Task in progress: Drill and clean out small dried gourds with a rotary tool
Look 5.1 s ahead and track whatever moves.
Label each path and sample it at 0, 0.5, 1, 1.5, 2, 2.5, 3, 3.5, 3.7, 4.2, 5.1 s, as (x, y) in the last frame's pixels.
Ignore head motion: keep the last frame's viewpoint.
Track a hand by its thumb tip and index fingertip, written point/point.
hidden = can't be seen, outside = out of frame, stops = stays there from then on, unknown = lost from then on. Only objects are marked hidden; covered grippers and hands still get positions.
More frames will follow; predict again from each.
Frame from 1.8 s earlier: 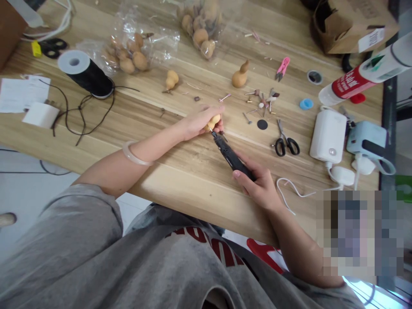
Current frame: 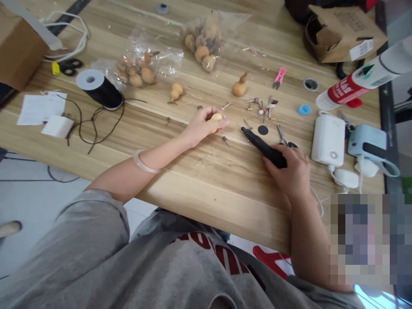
pale yellow gourd: (216, 119) (194, 104) stops
small tan gourd: (176, 92) (176, 92) (175, 87) (174, 83) (171, 85) (174, 79) (238, 165) (243, 177) (243, 176) (239, 179) (240, 178)
left hand: (228, 123)/(221, 119) (203, 90)/(205, 87) (191, 89)/(195, 78) (182, 88)/(177, 76) (183, 92)/(172, 76) (186, 78)/(182, 76) (241, 153)/(232, 163) (244, 164)/(239, 173) (245, 162)/(239, 173) (246, 160)/(240, 174) (238, 179)/(235, 174)
right hand: (265, 158)/(268, 149) (273, 158)/(272, 157) (256, 166)/(265, 177) (254, 165)/(263, 175) (252, 167)/(253, 171) (250, 168)/(252, 172) (243, 175)/(249, 177) (251, 177)/(242, 181) (252, 175)/(245, 187) (252, 177)/(245, 194) (251, 176)/(247, 188)

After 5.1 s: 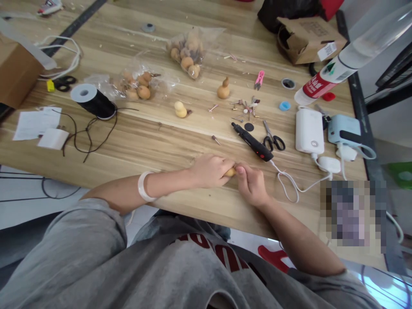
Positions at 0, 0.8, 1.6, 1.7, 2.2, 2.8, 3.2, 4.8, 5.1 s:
small tan gourd: (230, 172) (224, 170) (200, 118) (199, 118) (199, 123) (199, 129) stops
larger orange-brown gourd: (223, 91) (223, 91) (223, 91) (223, 91) (223, 91) (223, 91) (223, 91) (223, 91) (189, 74)
left hand: (229, 174)/(227, 170) (239, 177)/(226, 176) (209, 117)/(206, 118) (210, 117)/(207, 116) (208, 131)/(214, 130) (236, 172)/(238, 172) (227, 147)/(223, 154) (227, 90)/(232, 86) (191, 69)/(185, 64)
right hand: (238, 168)/(237, 180) (257, 154)/(244, 171) (253, 151)/(246, 167) (252, 151)/(246, 167) (249, 154)/(242, 161) (236, 167)/(241, 172) (238, 170)/(237, 168) (241, 165)/(239, 167) (236, 167)/(241, 168)

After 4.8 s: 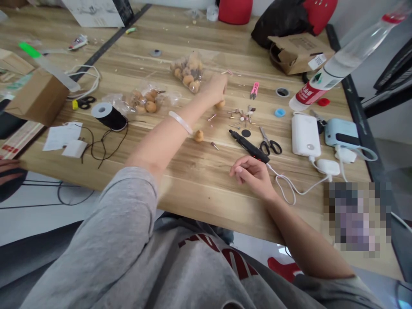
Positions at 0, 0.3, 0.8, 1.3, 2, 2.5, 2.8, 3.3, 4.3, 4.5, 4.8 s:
larger orange-brown gourd: (220, 102) (188, 91) (168, 118) stops
left hand: (225, 101)/(229, 97) (190, 87)/(185, 83) (169, 116)/(160, 109) (172, 124)/(167, 107) (168, 138)/(165, 127) (159, 128)/(163, 125) (156, 127)/(160, 125) (160, 130)/(159, 126) (166, 132)/(166, 133) (164, 132)/(164, 132) (164, 133)/(162, 133)
right hand: (235, 167)/(235, 170) (231, 169)/(237, 170) (231, 165)/(241, 166) (235, 163)/(242, 166) (236, 162)/(243, 165) (234, 164)/(241, 167) (234, 164)/(241, 167) (235, 164)/(242, 166) stops

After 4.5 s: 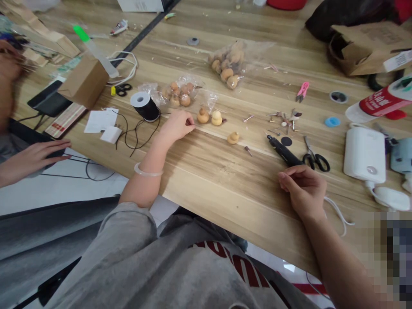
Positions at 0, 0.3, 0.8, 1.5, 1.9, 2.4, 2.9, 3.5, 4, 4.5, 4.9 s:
left hand: (195, 128)/(194, 127) (196, 128)/(193, 128) (187, 122)/(187, 123) (191, 131)/(190, 130) (199, 134)/(197, 134) (210, 133)/(205, 134) (217, 141)/(216, 139) (220, 145)/(223, 131) (222, 147)/(226, 133) (224, 148)/(228, 134) (224, 149)/(229, 134)
right hand: (277, 174)/(285, 179) (278, 174)/(286, 178) (279, 172)/(286, 177) (279, 171)/(286, 176) (277, 170)/(286, 176) (276, 172)/(283, 177) (275, 172)/(282, 177) (277, 172)/(284, 176) (288, 171)/(292, 173) (302, 168)/(302, 158) (292, 170)/(295, 158)

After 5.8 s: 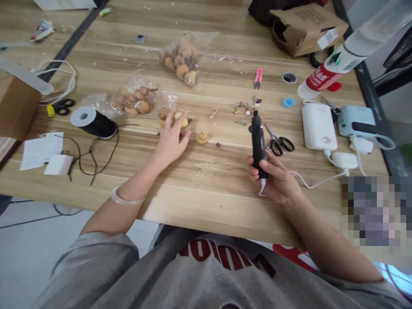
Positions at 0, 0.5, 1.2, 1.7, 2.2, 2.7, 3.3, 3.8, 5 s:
black rotary tool: (259, 146) (246, 153) (237, 160) (231, 175) (233, 171) (233, 174) (229, 178) stops
pale yellow gourd: (182, 120) (180, 125) (187, 145) (192, 150) (194, 146) (192, 151) (189, 150) (190, 151) (192, 151)
left hand: (190, 132)/(189, 114) (185, 132)/(186, 127) (192, 143)/(187, 135) (204, 158)/(202, 152) (201, 154)/(202, 141) (205, 157)/(194, 150) (204, 155)/(195, 153) (204, 156)/(196, 154) (200, 152)/(196, 152)
right hand: (258, 161)/(258, 155) (241, 177)/(242, 160) (234, 185)/(234, 164) (233, 192)/(228, 180) (235, 188)/(234, 182) (236, 191)/(234, 187) (232, 193)/(229, 187) (232, 194)/(227, 187) (232, 196)/(223, 176)

